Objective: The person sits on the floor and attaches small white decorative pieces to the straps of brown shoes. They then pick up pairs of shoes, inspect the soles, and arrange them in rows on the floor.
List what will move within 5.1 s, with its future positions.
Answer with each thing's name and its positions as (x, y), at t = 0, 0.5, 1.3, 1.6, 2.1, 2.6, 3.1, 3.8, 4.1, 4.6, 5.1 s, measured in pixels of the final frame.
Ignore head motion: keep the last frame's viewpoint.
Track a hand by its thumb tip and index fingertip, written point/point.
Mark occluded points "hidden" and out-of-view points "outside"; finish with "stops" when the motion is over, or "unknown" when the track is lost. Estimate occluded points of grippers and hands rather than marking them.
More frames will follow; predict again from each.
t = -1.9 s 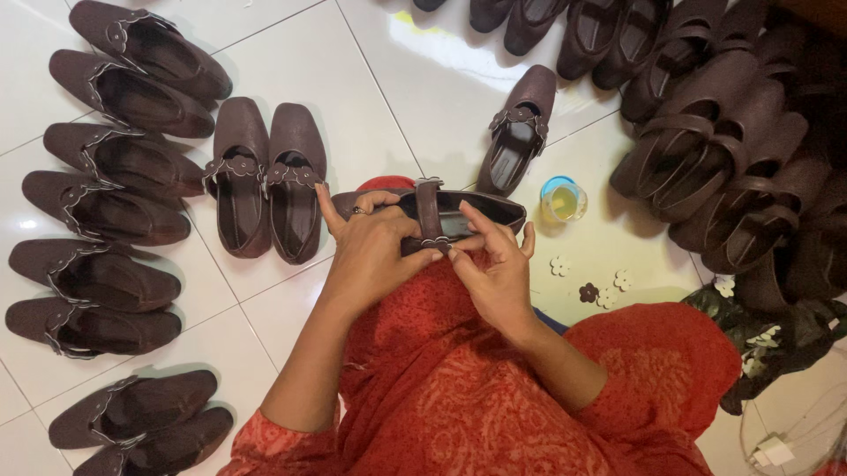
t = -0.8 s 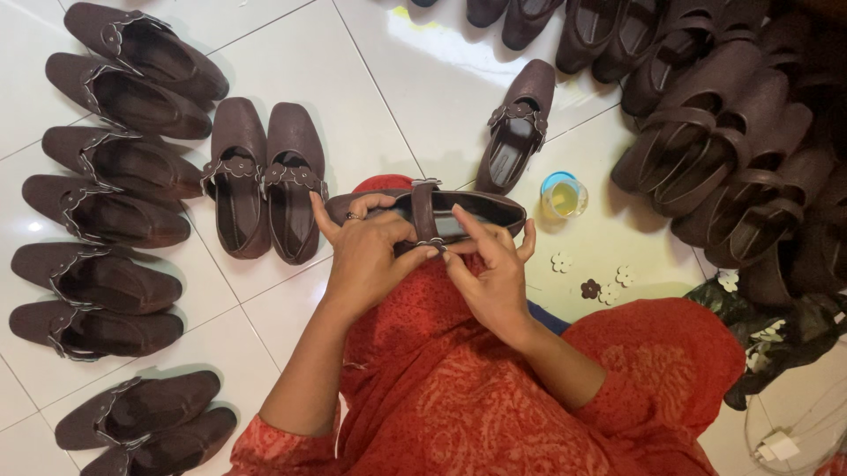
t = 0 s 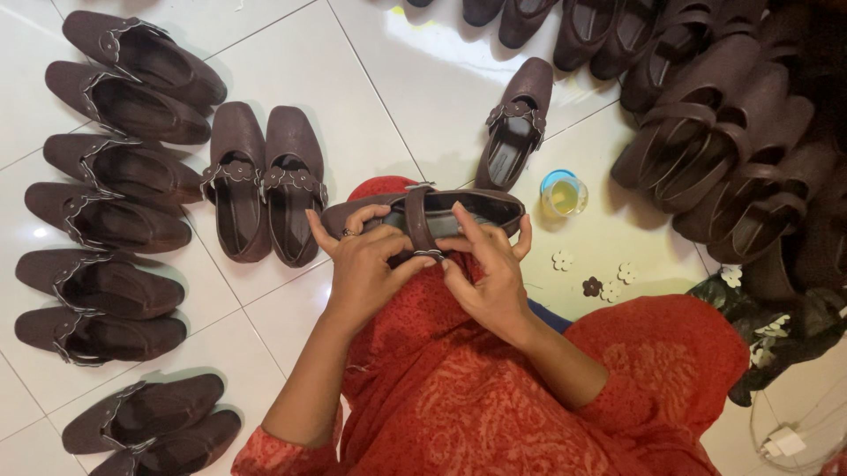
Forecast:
brown strap shoe: (421, 221) (421, 217) (420, 216) (422, 219) (417, 216) (417, 221) (409, 235) (403, 238) (415, 237) stops
flower cutout, white and brown: (561, 260) (561, 260) (561, 260) (561, 260) (561, 260) (561, 260) (561, 260) (573, 252) (549, 261) (508, 279) (511, 279)
left hand: (433, 265)/(412, 256) (433, 262)/(413, 257) (431, 256)/(417, 253) (427, 279)/(418, 257) (421, 266)/(411, 256) (414, 270)/(400, 265) (392, 288)/(374, 278) (378, 291)/(336, 259) (497, 305)/(489, 269) (485, 285)/(486, 283) (485, 286)/(490, 281)
right hand: (445, 262)/(458, 204) (440, 255)/(458, 203) (436, 257)/(452, 194) (438, 270)/(463, 189) (426, 256)/(455, 192) (437, 279)/(458, 212) (542, 262)/(613, 237) (532, 256)/(588, 222) (515, 275)/(568, 228) (509, 236)/(524, 211) (490, 217)/(511, 196)

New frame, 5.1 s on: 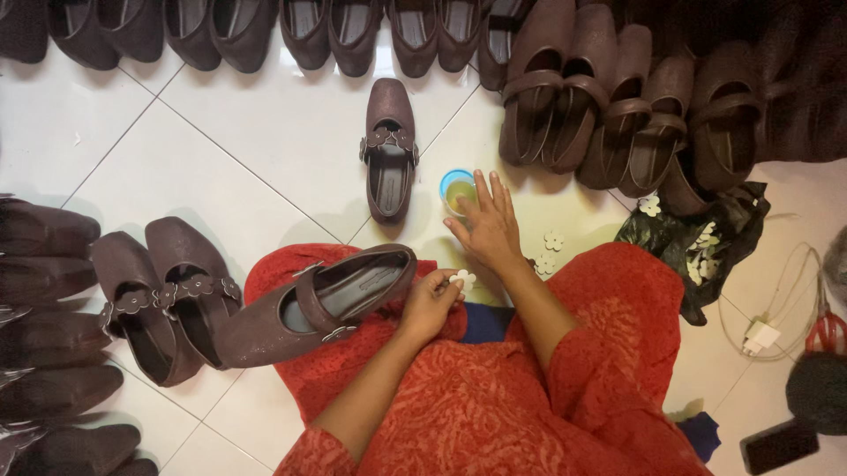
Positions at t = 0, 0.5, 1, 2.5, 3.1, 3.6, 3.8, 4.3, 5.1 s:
brown strap shoe: (318, 305) (318, 305) (318, 305) (318, 305) (318, 305) (318, 305) (333, 300) (346, 281) (346, 282)
flower cutout, white and brown: (463, 280) (462, 278) (474, 280) (437, 306) (402, 353) (344, 308) (344, 307) (356, 289) (354, 290)
left hand: (463, 279)/(466, 272) (464, 275)/(467, 269) (469, 275)/(473, 260) (437, 278)/(429, 238) (433, 283)/(439, 248) (355, 270)/(322, 234) (366, 255)/(337, 228) (385, 247)/(341, 219) (388, 254)/(344, 219)
right hand: (440, 215)/(452, 188) (452, 226)/(466, 205) (515, 234)/(499, 237) (486, 298)/(463, 283) (472, 288)/(489, 244) (415, 238)/(398, 186) (412, 240)/(394, 188) (415, 237)/(406, 193) (411, 241)/(403, 196)

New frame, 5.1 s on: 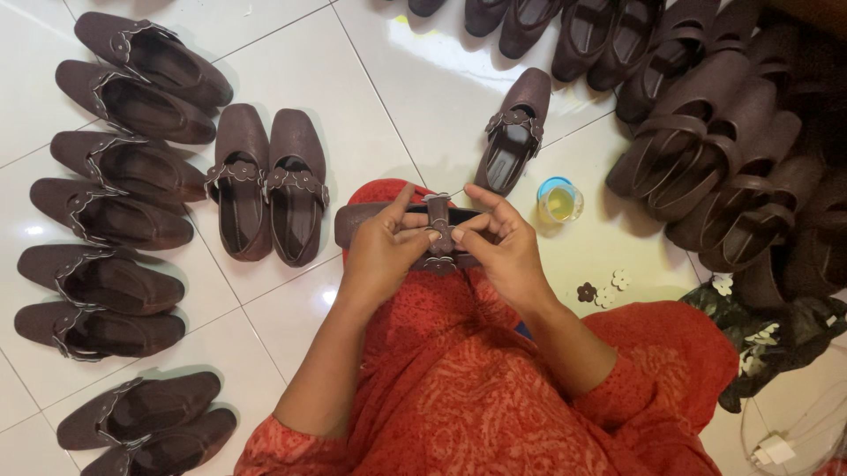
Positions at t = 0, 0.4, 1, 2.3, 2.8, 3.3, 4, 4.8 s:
brown strap shoe: (421, 233) (419, 234) (421, 234) (431, 233) (431, 234) (428, 235) (391, 244) (392, 257)
flower cutout, white and brown: (441, 238) (439, 242) (439, 243) (443, 249) (446, 250) (442, 251) (403, 259) (392, 266)
flower cutout, white and brown: (586, 292) (586, 292) (586, 292) (586, 292) (586, 292) (586, 292) (561, 295) (549, 265)
left hand: (433, 235)/(404, 188) (432, 238)/(406, 189) (431, 242)/(409, 188) (430, 237)/(427, 203) (440, 246)/(424, 196) (438, 247)/(421, 196) (381, 257)/(362, 194) (369, 256)/(335, 200)
right hand: (459, 233)/(467, 190) (457, 238)/(465, 194) (448, 249)/(460, 193) (436, 267)/(488, 180) (431, 276)/(473, 188) (427, 282)/(464, 190) (561, 289)/(607, 244) (548, 274)/(596, 234)

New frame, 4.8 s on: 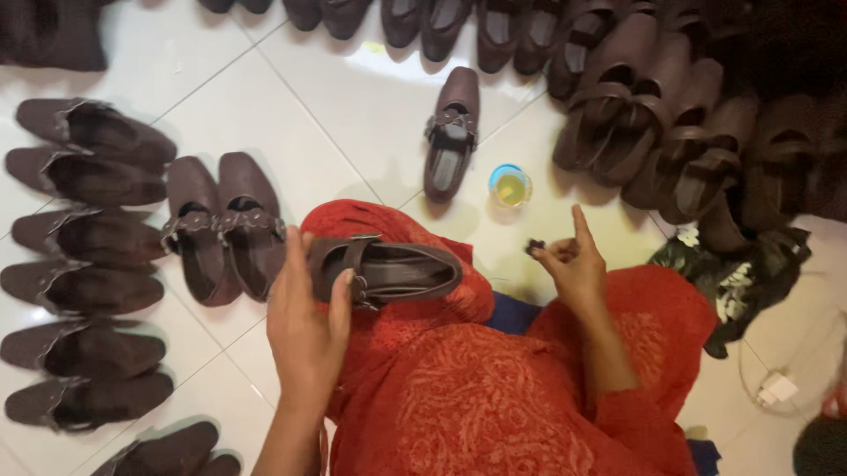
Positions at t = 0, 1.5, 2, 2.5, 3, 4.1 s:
flower cutout, white and brown: (535, 247) (481, 330) (478, 297) (480, 275) (476, 277) (477, 282)
left hand: (353, 275)/(307, 227) (471, 334)/(483, 312) (468, 306)/(470, 275) (466, 276)/(463, 235) (461, 275)/(455, 231) (455, 276)/(455, 234)
right hand: (539, 255)/(577, 207) (469, 224)/(488, 207) (477, 235)/(497, 237) (514, 302)/(497, 283) (504, 301)/(486, 276) (503, 290)/(519, 256)

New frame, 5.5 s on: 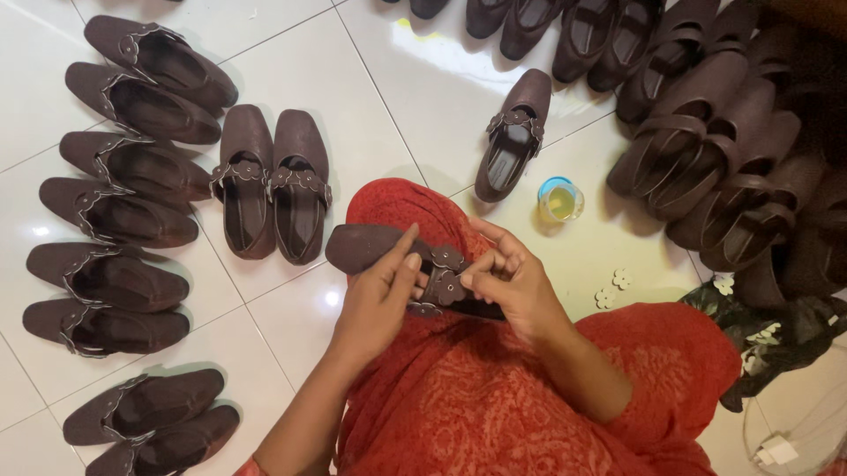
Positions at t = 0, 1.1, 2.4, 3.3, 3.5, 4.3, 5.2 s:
brown strap shoe: (417, 268) (413, 275) (412, 271) (411, 270) (409, 268) (403, 266) (417, 241)
flower cutout, white and brown: (447, 287) (442, 294) (432, 293) (426, 298) hidden hidden hidden
left hand: (415, 261)/(413, 228) (435, 293)/(414, 236) (429, 298)/(405, 234) (425, 297)/(406, 235) (419, 300)/(406, 237) (413, 287)/(398, 229) (392, 266)/(364, 236)
right hand: (468, 280)/(472, 226) (458, 290)/(473, 227) (443, 294)/(463, 232) (450, 302)/(473, 249) (433, 291)/(427, 267) (425, 282)/(420, 251) (432, 304)/(415, 298)

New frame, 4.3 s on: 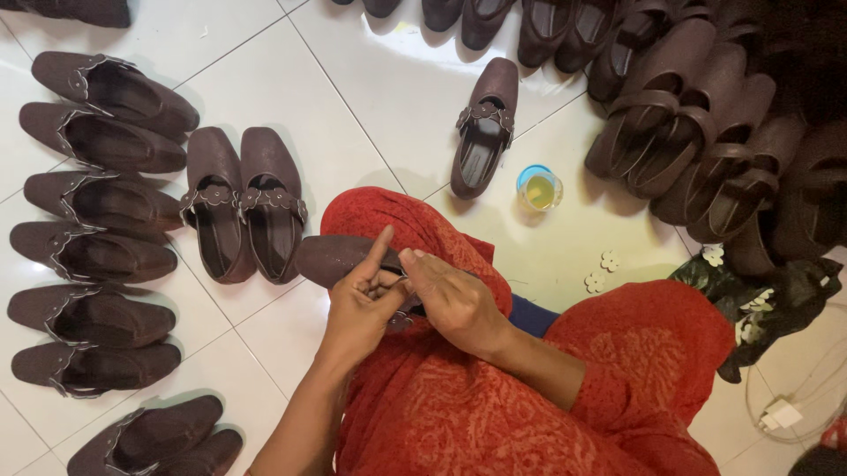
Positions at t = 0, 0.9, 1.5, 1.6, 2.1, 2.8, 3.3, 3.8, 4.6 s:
brown strap shoe: (386, 274) (407, 241) (408, 241) (405, 241) (419, 242) (443, 233) (420, 180) (419, 146) (435, 146)
left hand: (408, 286)/(388, 229) (385, 268)/(354, 241) (384, 251)/(349, 223) (380, 248)/(350, 222) (385, 242)/(369, 215) (424, 204)/(412, 178) (385, 142)/(375, 137) (408, 89)/(417, 84) (433, 198)/(411, 199)
right hand: (420, 280)/(409, 251) (428, 301)/(410, 298) (421, 271)/(408, 262) (429, 278)/(408, 272) (443, 225)/(430, 210) (441, 268)/(417, 269) (485, 255)/(488, 250) (516, 273)/(547, 238) (450, 153)/(499, 92)

